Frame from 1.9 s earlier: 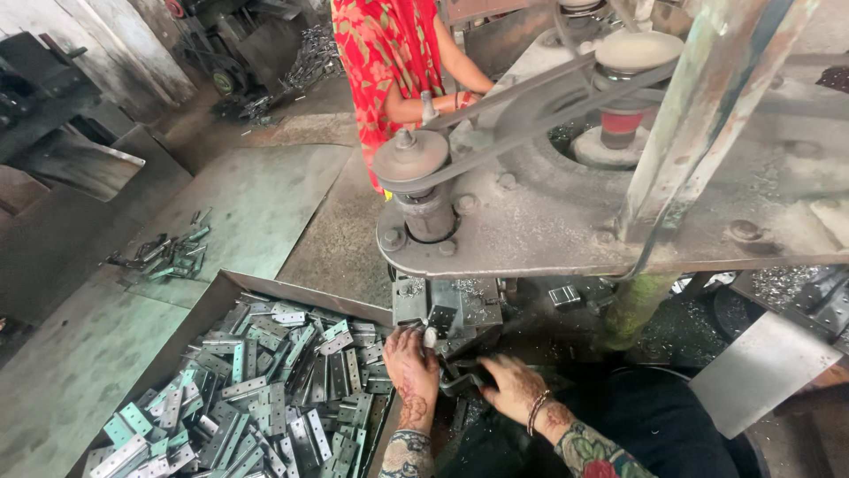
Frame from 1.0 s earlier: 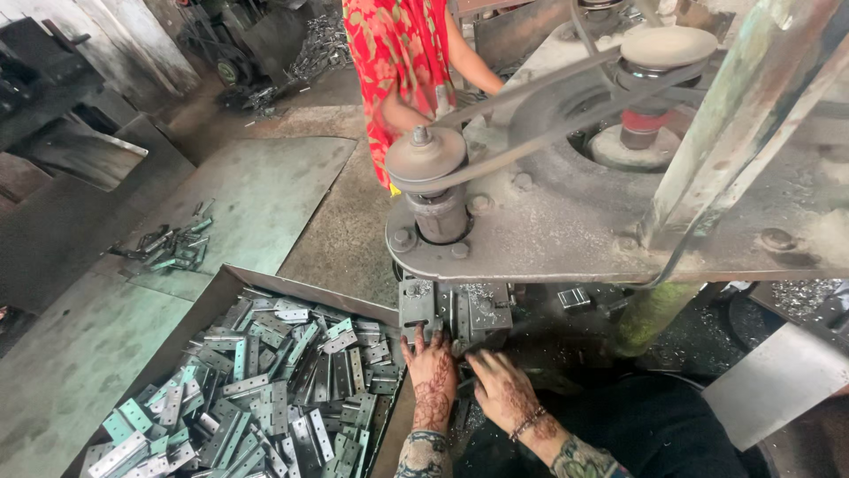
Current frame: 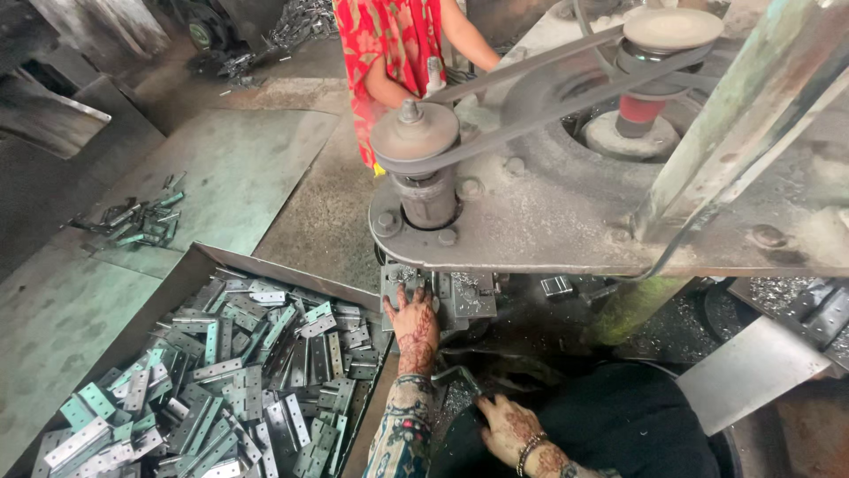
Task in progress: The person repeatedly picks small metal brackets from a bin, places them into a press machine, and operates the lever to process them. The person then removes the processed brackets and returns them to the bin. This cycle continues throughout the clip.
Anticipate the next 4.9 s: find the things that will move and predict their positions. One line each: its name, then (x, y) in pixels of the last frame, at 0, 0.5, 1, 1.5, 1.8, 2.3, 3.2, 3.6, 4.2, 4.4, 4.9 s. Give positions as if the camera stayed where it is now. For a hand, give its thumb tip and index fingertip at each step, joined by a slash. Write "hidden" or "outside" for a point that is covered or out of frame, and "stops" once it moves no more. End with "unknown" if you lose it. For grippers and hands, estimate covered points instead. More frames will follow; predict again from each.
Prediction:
steel hinge bracket: (430, 285) (427, 283) (426, 275) (425, 275) (424, 271) (343, 338) hidden hidden hidden hidden hidden
steel hinge bracket: hidden hidden hidden hidden hidden hidden (280, 410) (329, 341) (437, 300) (434, 298) (424, 300)
left hand: (429, 303)/(429, 293) (429, 289)/(427, 281) (435, 289)/(430, 277) (438, 297)/(433, 283) (437, 302)/(432, 282) (371, 364)/(359, 339) (301, 422)/(286, 416) (338, 354)/(320, 337) (436, 345)/(432, 323) (428, 334)/(426, 309) (418, 339)/(419, 309)
right hand: (486, 435)/(480, 401) (481, 430)/(476, 403) (482, 423)/(480, 394) (478, 429)/(478, 402) (482, 426)/(481, 400) (481, 424)/(482, 396) (485, 426)/(483, 393) (477, 424)/(476, 393) (480, 426)/(474, 394) (478, 430)/(469, 397) (487, 453)/(476, 417)

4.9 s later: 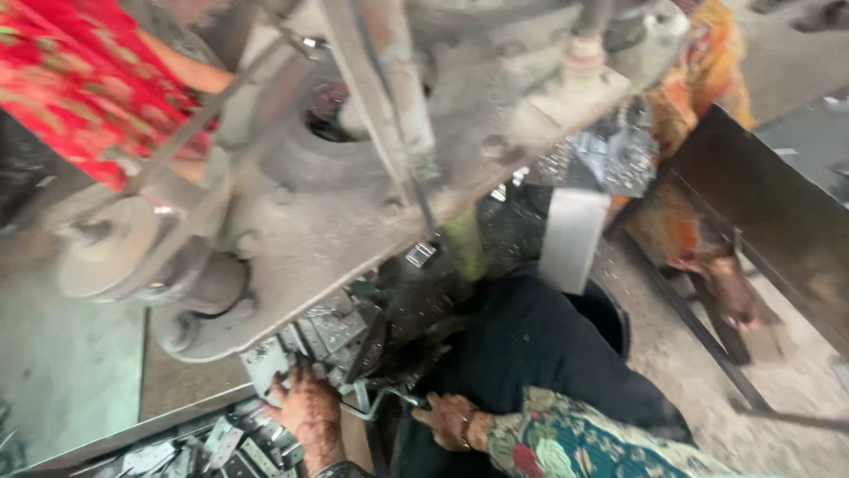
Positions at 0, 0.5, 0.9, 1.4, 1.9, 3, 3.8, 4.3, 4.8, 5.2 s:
steel hinge bracket: (308, 345) (308, 342) (309, 329) (298, 328) (291, 322) (318, 342) (327, 362) (308, 342) stops
bent metal press lever: (386, 390) (382, 389) (367, 380) (383, 378) (380, 373) (373, 385) (373, 384) (378, 386) (383, 387) (383, 392)
left hand: (324, 383)/(308, 356) (321, 369)/(307, 346) (318, 361)/(307, 340) (312, 345)/(301, 327) (308, 336)/(296, 322) (338, 385)/(323, 365) (308, 390)/(294, 378) (335, 381)/(316, 360) (324, 366)/(312, 353) (317, 353)/(305, 337)
right hand: (437, 432)/(414, 409) (432, 432)/(412, 410) (405, 424)/(400, 399) (423, 416)/(416, 390) (418, 413)/(412, 390) (406, 423)/(400, 396) (349, 350)/(343, 332) (350, 370)/(318, 354) (436, 431)/(413, 404) (419, 437)/(411, 406)

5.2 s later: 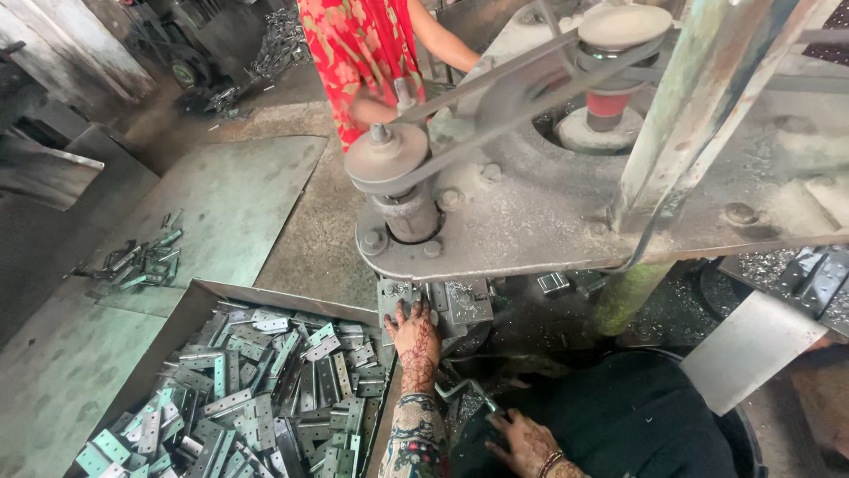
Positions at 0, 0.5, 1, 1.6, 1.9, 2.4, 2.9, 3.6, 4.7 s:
steel hinge bracket: (430, 299) (429, 293) (429, 293) (427, 300) (426, 293) (427, 291) (348, 376) hidden hidden
steel hinge bracket: hidden hidden hidden hidden hidden hidden hidden (333, 442) (433, 317)
left hand: (431, 317)/(427, 299) (432, 320)/(430, 304) (430, 301)/(425, 289) (432, 305)/(426, 295) (433, 300)/(427, 287) (432, 305)/(429, 291) (375, 397)/(361, 377) (344, 450)/(320, 438) (449, 367)/(435, 330)
right hand: (485, 443)/(487, 411) (487, 431)/(492, 407) (488, 433)/(490, 407) (489, 442)/(489, 412) (485, 440)/(489, 418) (501, 446)/(495, 419) (493, 425)/(493, 395) (489, 422)/(485, 395) (484, 425)/(481, 394)

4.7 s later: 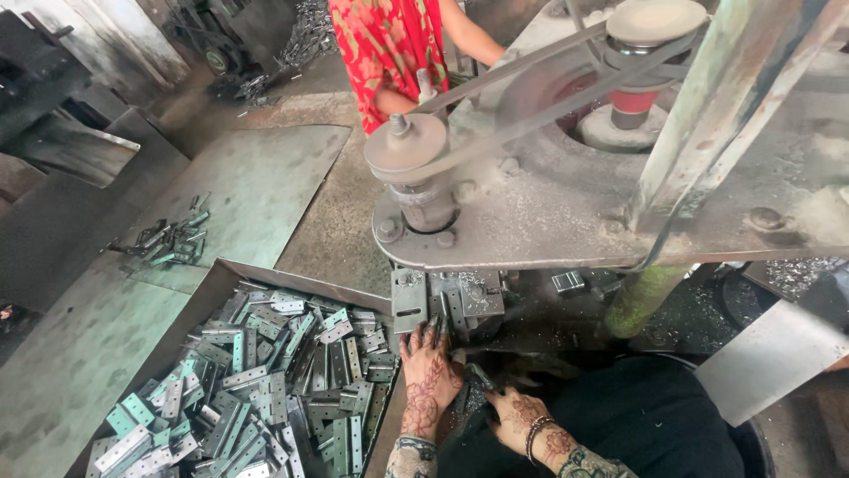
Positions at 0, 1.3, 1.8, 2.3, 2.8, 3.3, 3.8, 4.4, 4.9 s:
steel hinge bracket: (444, 312) (437, 290) (436, 291) (439, 288) (440, 292) (449, 317) (446, 309) (450, 304) (445, 294)
left hand: (457, 363)/(445, 326) (439, 313)/(440, 294) (437, 309)/(439, 291) (442, 298)/(440, 281) (443, 318)/(440, 294) (439, 356)/(441, 334) (423, 337)/(423, 326) (448, 343)/(446, 323) (444, 324)/(441, 310)
right hand: (489, 423)/(487, 392) (501, 443)/(495, 410) (499, 447)/(496, 417) (496, 441)/(497, 414) (482, 422)/(491, 401) (485, 423)/(488, 396) (478, 318)/(479, 311) (474, 354)/(469, 332) (503, 442)/(499, 407)

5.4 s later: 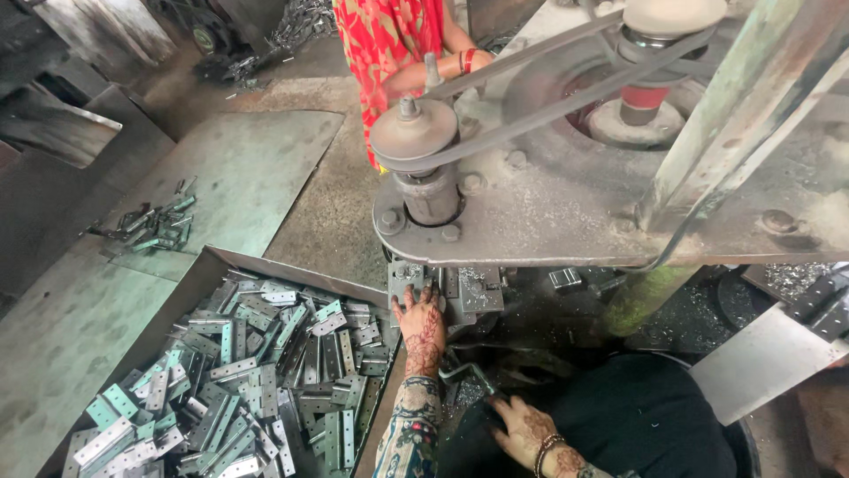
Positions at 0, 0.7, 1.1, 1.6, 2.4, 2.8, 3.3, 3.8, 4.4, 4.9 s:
steel hinge bracket: (436, 283) (435, 283) (419, 285) hidden hidden hidden hidden hidden hidden hidden
steel hinge bracket: hidden hidden hidden (330, 424) (329, 363) (404, 287) (441, 288) (439, 285) (434, 288) (431, 281)
left hand: (438, 300)/(434, 289) (435, 286)/(435, 274) (432, 309)/(425, 285) (345, 436)/(325, 431) (338, 385)/(321, 368) (411, 307)/(406, 281) (440, 320)/(432, 305) (442, 313)/(436, 306) (437, 301)/(432, 290) (432, 284)/(432, 275)

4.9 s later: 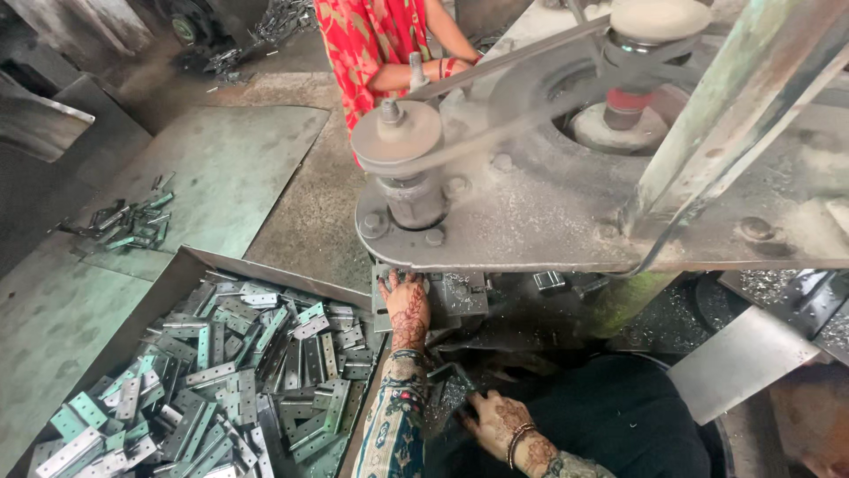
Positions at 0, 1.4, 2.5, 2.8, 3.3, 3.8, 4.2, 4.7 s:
steel hinge bracket: (419, 281) (411, 304) (429, 293) (430, 289) (428, 282) (423, 288) (420, 272) hidden
left hand: (420, 285)/(421, 276) (407, 330)/(401, 313) (431, 321)/(427, 311) (426, 320)/(425, 302) (422, 306)/(422, 292) (424, 290)/(421, 280) (423, 280)/(419, 265) (321, 408)/(312, 391)
right hand: (467, 423)/(473, 406) (467, 363)/(467, 335) (465, 404)/(461, 366) (477, 434)/(476, 400) (480, 443)/(474, 406) (477, 440)/(471, 406) (489, 444)/(478, 410) (473, 419)/(471, 387)

